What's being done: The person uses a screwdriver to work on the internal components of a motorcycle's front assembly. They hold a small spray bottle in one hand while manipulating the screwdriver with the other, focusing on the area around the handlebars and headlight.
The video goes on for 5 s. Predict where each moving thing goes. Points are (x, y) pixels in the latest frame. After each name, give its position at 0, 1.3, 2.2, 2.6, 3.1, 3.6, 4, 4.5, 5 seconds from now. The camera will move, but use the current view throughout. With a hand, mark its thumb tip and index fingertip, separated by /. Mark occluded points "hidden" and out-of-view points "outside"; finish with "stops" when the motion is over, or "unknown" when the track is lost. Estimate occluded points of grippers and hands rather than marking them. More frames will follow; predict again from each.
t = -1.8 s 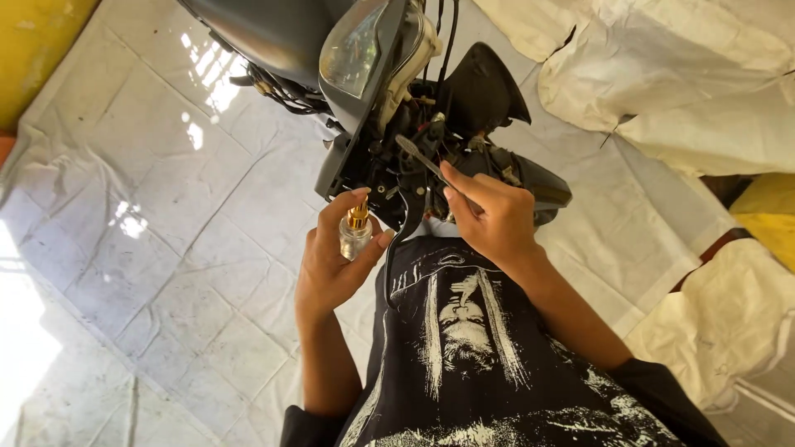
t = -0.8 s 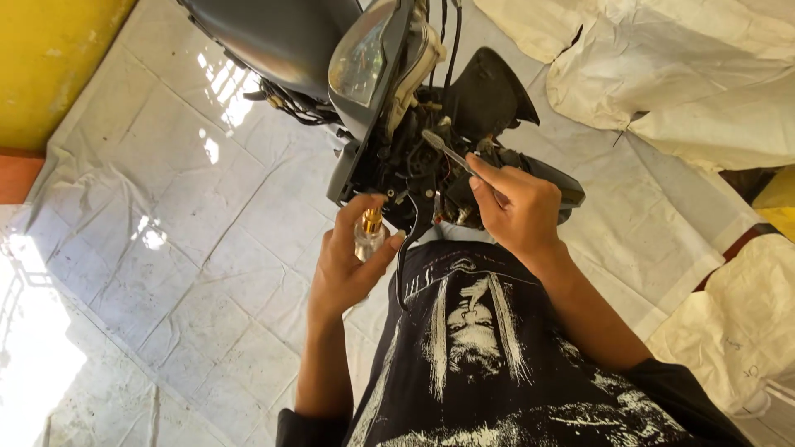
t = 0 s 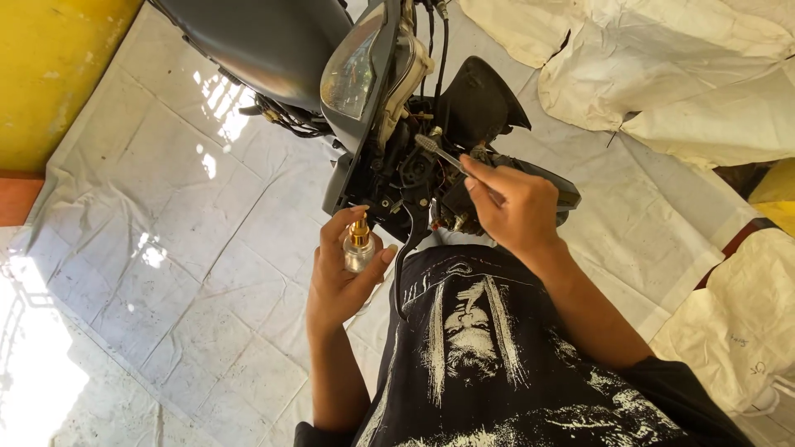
gray toothbrush: (451, 160) (462, 155) (445, 176) (430, 201) (427, 198) (437, 176) (444, 162) (444, 193) (433, 195)
left hand: (393, 249)/(364, 215) (391, 247)/(359, 207) (392, 247)/(361, 206) (385, 246)/(350, 204) (376, 246)/(334, 203) (372, 242)/(329, 202) (375, 240)/(323, 203) (373, 241)/(327, 200) (384, 241)/(344, 204)
right hand: (473, 177)/(460, 161) (482, 180)/(468, 161) (472, 199)/(459, 193) (458, 205)/(444, 192) (446, 200)/(433, 197) (453, 156)/(449, 169) (464, 143)/(460, 152) (463, 182)/(465, 190) (454, 192)/(459, 197)

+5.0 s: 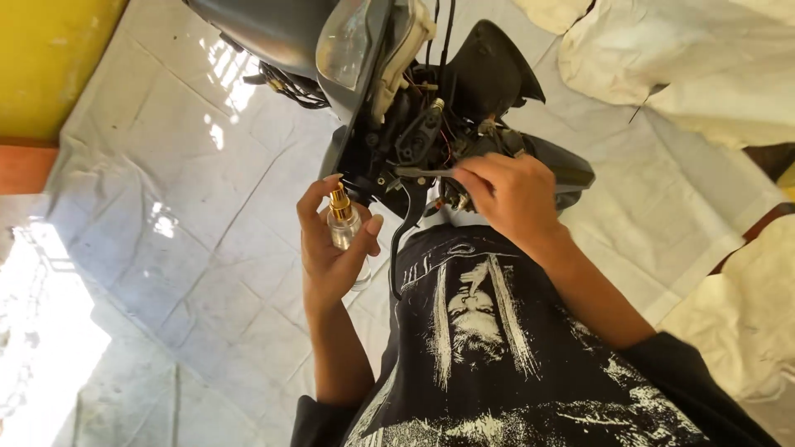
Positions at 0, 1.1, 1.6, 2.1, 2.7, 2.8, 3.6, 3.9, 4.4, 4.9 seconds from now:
gray toothbrush: (432, 173) (448, 171) (450, 188) (450, 195) (431, 199) (437, 199) (446, 198) (447, 211) (456, 203) (459, 189)
left hand: (377, 219)/(336, 180) (381, 229)/(348, 179) (375, 230)/(342, 182) (372, 226)/(334, 173) (378, 235)/(345, 181) (380, 234)/(348, 183) (377, 235)/(339, 183) (374, 231)/(338, 177) stops
right hand: (454, 169)/(460, 175) (467, 168)/(466, 176) (464, 187)/(472, 192) (462, 191)/(466, 199) (444, 195)/(448, 199) (452, 189)/(457, 194) (462, 191)/(467, 198) (458, 207)/(460, 216) (469, 203)/(470, 212) (474, 187)/(473, 197)

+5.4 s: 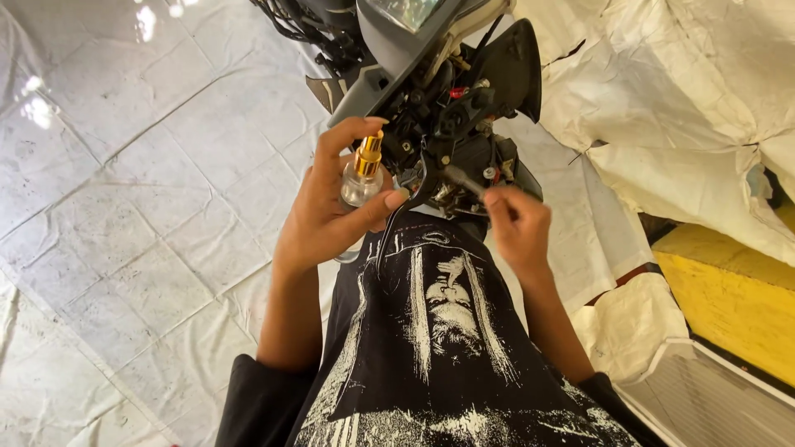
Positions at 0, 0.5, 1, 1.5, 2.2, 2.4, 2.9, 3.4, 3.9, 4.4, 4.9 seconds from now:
clear spray bottle with gold nozzle: (360, 184) (363, 186) (369, 190) (361, 195) (333, 197) (335, 196) (313, 192) (352, 191) (364, 180) (361, 198) (352, 197)
gray toothbrush: (472, 186) (464, 197) (446, 198) (423, 157) (412, 154) (407, 143) (401, 147) (430, 189) (459, 186) (438, 211) (435, 228)
left hand: (400, 197)/(377, 128) (398, 192)/(369, 121) (393, 201)/(365, 129) (363, 186)/(328, 112) (330, 171)/(293, 107) (331, 171)/(295, 103) (305, 163)/(276, 97) (354, 175)/(314, 104) (386, 189)/(348, 111) (402, 213)/(375, 133) (392, 209)/(365, 124)
right hand: (485, 189)/(478, 198) (483, 202)/(479, 207) (465, 200)/(450, 207) (440, 155)/(419, 161) (425, 165)/(407, 172) (419, 148)/(404, 160) (412, 157)/(401, 168) (455, 185)/(442, 197) (486, 195)/(475, 215) (455, 223)/(452, 227) (462, 247)/(442, 227)

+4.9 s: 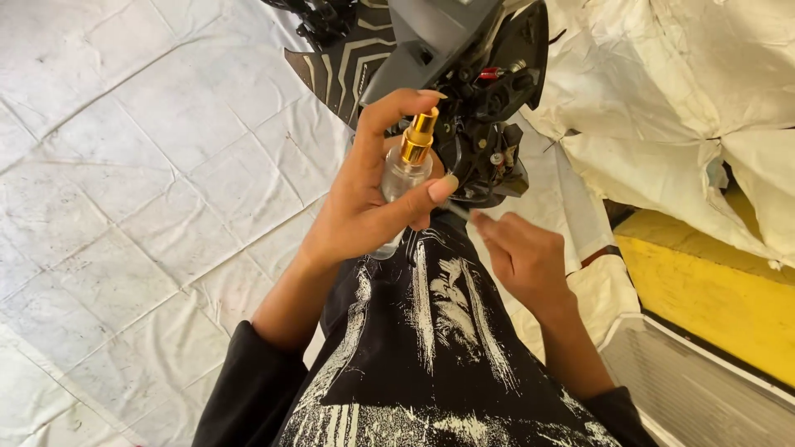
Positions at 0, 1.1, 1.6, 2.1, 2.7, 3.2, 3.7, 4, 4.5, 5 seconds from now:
clear spray bottle with gold nozzle: (405, 176) (393, 184) (390, 176) (383, 175) (392, 167) stops
gray toothbrush: (458, 211) (474, 195) (480, 171) (477, 157) (472, 169) (445, 184) (428, 228) (415, 225) (418, 195) (433, 194)
left hand: (446, 190)/(427, 96) (436, 202)/(414, 110) (441, 167)/(392, 80) (411, 146)/(342, 77) (415, 135)/(366, 61) (411, 141)/(363, 65) (413, 138)/(367, 66) (416, 141)/(365, 67) (419, 140)/(361, 68) (412, 139)/(362, 70)
right hand: (484, 230)/(468, 210) (499, 203)/(479, 188) (502, 195)/(502, 197) (490, 180)/(488, 173) (484, 191)/(485, 180) (455, 187)/(455, 182) (449, 229)/(444, 221) (428, 227)/(428, 215) (428, 200)/(423, 201) (452, 202)/(441, 199)

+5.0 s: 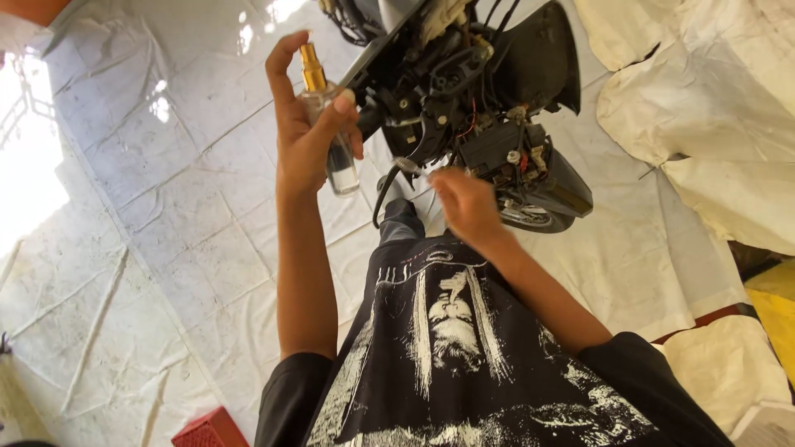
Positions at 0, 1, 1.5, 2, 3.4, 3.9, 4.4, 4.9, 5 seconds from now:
clear spray bottle with gold nozzle: (328, 123) (334, 120) (331, 127) (293, 186) (314, 238) (315, 240) (322, 226) (327, 217) (324, 212)
gray toothbrush: (419, 171) (419, 176) (425, 151) (418, 149) (379, 208) (398, 156) (379, 210) (426, 139) (413, 161)
left hand: (350, 98)/(293, 37) (356, 92)/(288, 30) (353, 98)/(312, 45) (323, 180)/(278, 115) (329, 241)/(333, 224) (331, 245)/(335, 227) (343, 228)/(337, 207) (345, 219)/(341, 198) (342, 212)/(337, 193)
right hand: (435, 180)/(429, 178) (443, 186)/(449, 197) (451, 157)/(448, 151) (438, 145)/(462, 155) (401, 207)/(408, 227) (419, 154)/(424, 180) (401, 215)/(405, 236) (447, 141)/(449, 153) (422, 165)/(435, 186)

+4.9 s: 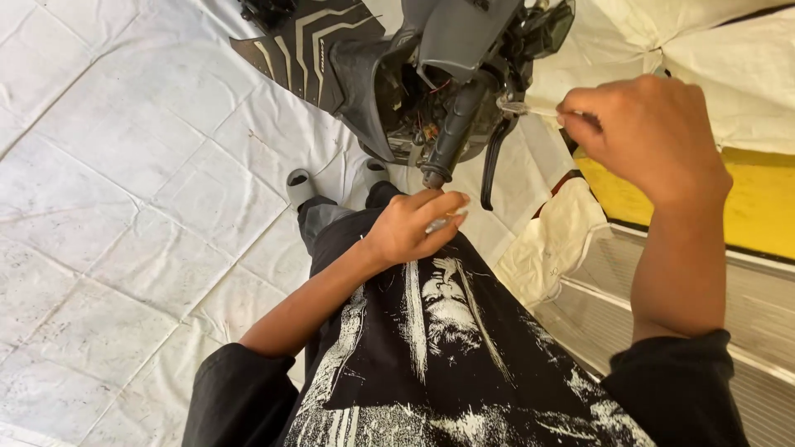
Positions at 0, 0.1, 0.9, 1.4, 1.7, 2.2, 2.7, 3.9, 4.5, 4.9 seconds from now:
clear spray bottle with gold nozzle: (440, 222) (436, 218) (427, 225) (444, 229) (468, 225) (460, 243) (433, 238) (358, 274) (347, 285) (344, 289)
gray toothbrush: (534, 110) (528, 135) (496, 163) (510, 129) (528, 147) (520, 165) (510, 186) (452, 198) (450, 206) (452, 197)
left hand: (458, 216)/(463, 196) (454, 210)/(456, 192) (447, 222)/(444, 198) (458, 218)/(460, 194) (483, 205)/(475, 200) (469, 215)/(451, 224) (445, 211)/(431, 214) (381, 264)/(368, 247) (370, 273)/(357, 259) (369, 276)/(352, 264)
right hand: (575, 109)/(573, 119) (552, 137)/(565, 155) (548, 143)/(568, 169) (542, 126)/(556, 135) (552, 152)/(546, 149) (551, 165)/(541, 157) (533, 193)/(519, 184) (464, 221)/(457, 217) (462, 226)/(455, 220) (465, 213)/(457, 215)

